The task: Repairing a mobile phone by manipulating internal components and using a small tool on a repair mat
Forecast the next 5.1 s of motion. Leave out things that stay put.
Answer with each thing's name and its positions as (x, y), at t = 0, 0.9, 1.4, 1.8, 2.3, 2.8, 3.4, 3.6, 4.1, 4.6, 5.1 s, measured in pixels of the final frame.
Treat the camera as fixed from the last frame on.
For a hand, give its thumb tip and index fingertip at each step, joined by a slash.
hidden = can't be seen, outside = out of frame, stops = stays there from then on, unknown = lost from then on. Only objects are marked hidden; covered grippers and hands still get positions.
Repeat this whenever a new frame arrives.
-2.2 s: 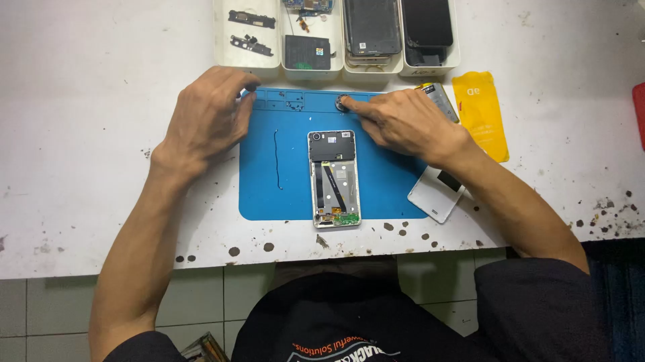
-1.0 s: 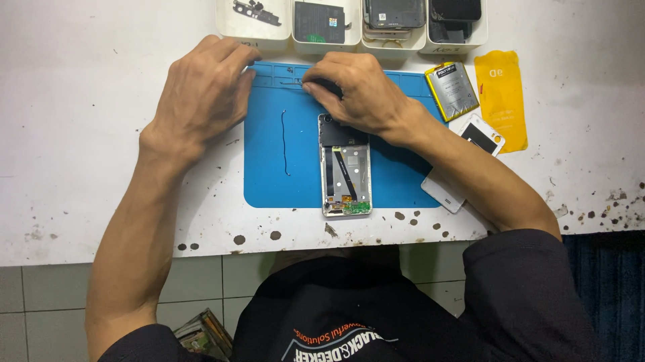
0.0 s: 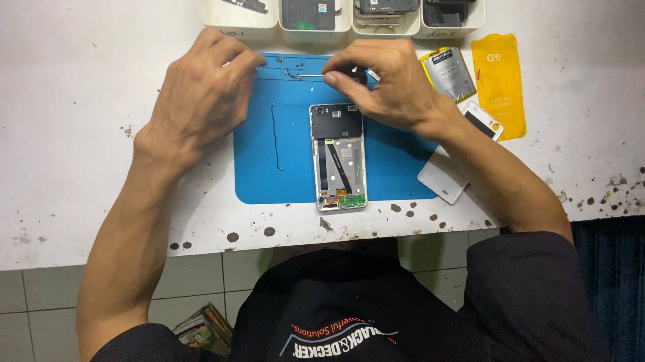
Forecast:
thin metal screwdriver bit: (310, 75) (362, 128) (374, 124) (373, 115) (376, 100) (374, 112) (357, 130) stops
left hand: (250, 67)/(256, 60) (288, 126)/(334, 121) (277, 95)/(310, 95) (264, 85)/(302, 91) (277, 87)/(305, 99) (304, 128)/(338, 120) (282, 126)/(334, 127) (284, 130)/(333, 127) stops
right hand: (324, 78)/(325, 75) (377, 125)/(376, 123) (385, 118)/(387, 119) (386, 111)/(387, 112) (392, 99)/(391, 99) (388, 111)/(390, 108) (367, 130)/(369, 127) (365, 129)/(369, 126) (365, 131)/(368, 128) stops

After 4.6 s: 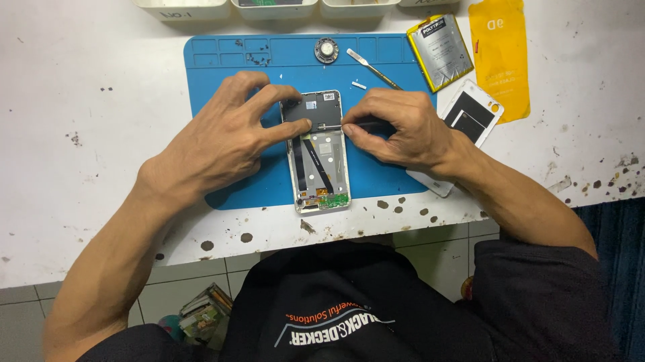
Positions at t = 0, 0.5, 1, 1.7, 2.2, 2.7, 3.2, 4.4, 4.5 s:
left hand: (260, 127)/(306, 122) (257, 127)/(305, 121) (262, 127)/(306, 122) (256, 129)/(305, 121) (256, 130)/(306, 122) (270, 131)/(311, 130) (275, 133)/(315, 127) stops
right hand: (343, 128)/(346, 124) (341, 130)/(344, 124) (342, 127)/(345, 123) (343, 129)/(345, 123) (340, 129)/(343, 125) (341, 127)/(344, 121) (342, 126)/(345, 122) (335, 120)/(332, 112) (333, 120)/(331, 111)

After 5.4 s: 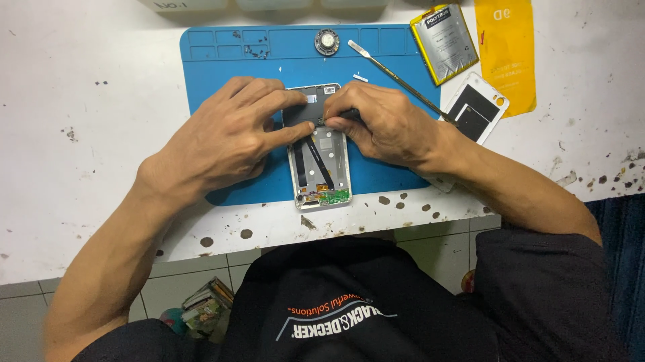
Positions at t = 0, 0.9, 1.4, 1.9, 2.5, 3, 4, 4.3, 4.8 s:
left hand: (272, 134)/(312, 123) (261, 132)/(307, 125) (274, 138)/(306, 137) (266, 133)/(301, 132) (269, 133)/(300, 132) (270, 131)/(302, 132) (271, 128)/(307, 132) stops
right hand: (330, 123)/(331, 115) (317, 121)/(300, 101) (331, 104)/(321, 94) (331, 105)/(334, 92) (332, 106)/(335, 97) stops

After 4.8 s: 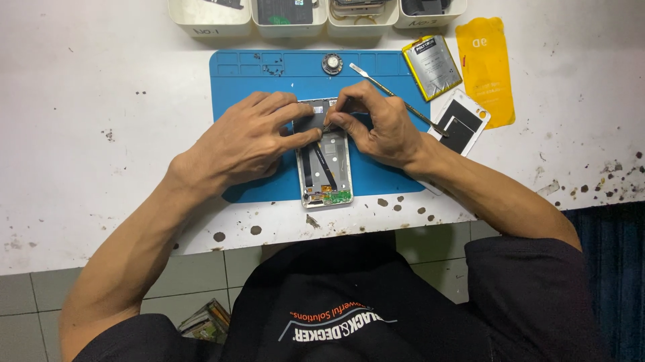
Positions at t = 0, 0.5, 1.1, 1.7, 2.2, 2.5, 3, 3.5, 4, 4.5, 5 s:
right hand: (333, 112)/(337, 106) (332, 109)/(338, 103) (336, 106)/(342, 100) (333, 109)/(340, 103) (328, 123)/(329, 122) (327, 125)/(329, 123) (327, 123)/(323, 118) (330, 123)/(315, 109) (324, 121)/(311, 112) (328, 114)/(318, 113) (330, 117)/(319, 119)

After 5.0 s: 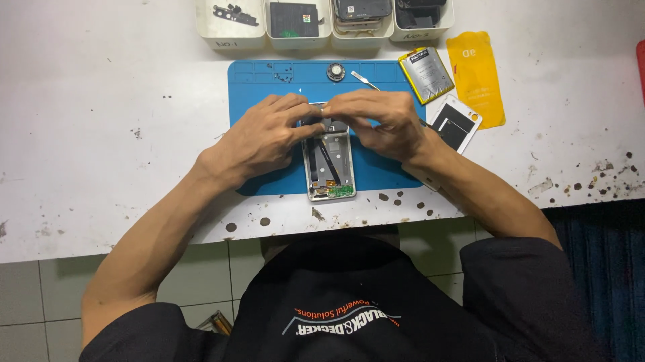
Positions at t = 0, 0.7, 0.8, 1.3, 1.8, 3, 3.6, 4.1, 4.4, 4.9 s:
thin metal screwdriver bit: (326, 119) (323, 119) (325, 119) hidden hidden (365, 43) (329, 64) (330, 69) stops
left hand: (296, 133)/(320, 133) (294, 132)/(320, 130) (296, 132)/(322, 130) (270, 107)/(301, 98) (203, 51)/(227, 36) (223, 68)/(253, 55) (222, 63)/(248, 55) stops
right hand: (335, 112)/(325, 112) (332, 118)/(320, 117) (332, 118)/(324, 112) (349, 97)/(337, 94) (329, 131)/(336, 123) (361, 53)/(363, 42) (352, 82)/(336, 67) (363, 84)/(335, 66) (374, 93)/(338, 70) (366, 83)/(337, 67)

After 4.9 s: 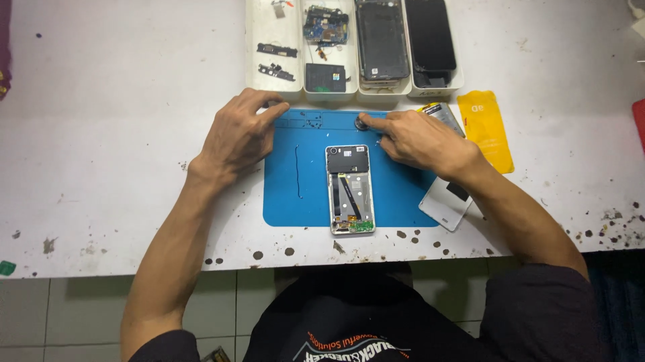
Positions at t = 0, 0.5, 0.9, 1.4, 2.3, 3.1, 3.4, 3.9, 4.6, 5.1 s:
thin metal screwdriver bit: (361, 118) (364, 120) (363, 120) (309, 114) (321, 115) (361, 168) stops
left hand: (266, 112)/(288, 106) (259, 112)/(281, 105) (263, 110)/(279, 103) (268, 108)/(278, 101) (267, 109)/(277, 104) (309, 170)/(342, 171) stops
right hand: (389, 132)/(363, 117) (382, 133)/(366, 114) (397, 132)/(364, 114) (319, 116)/(319, 111) (332, 116)/(333, 114) (371, 167)/(374, 168) stops

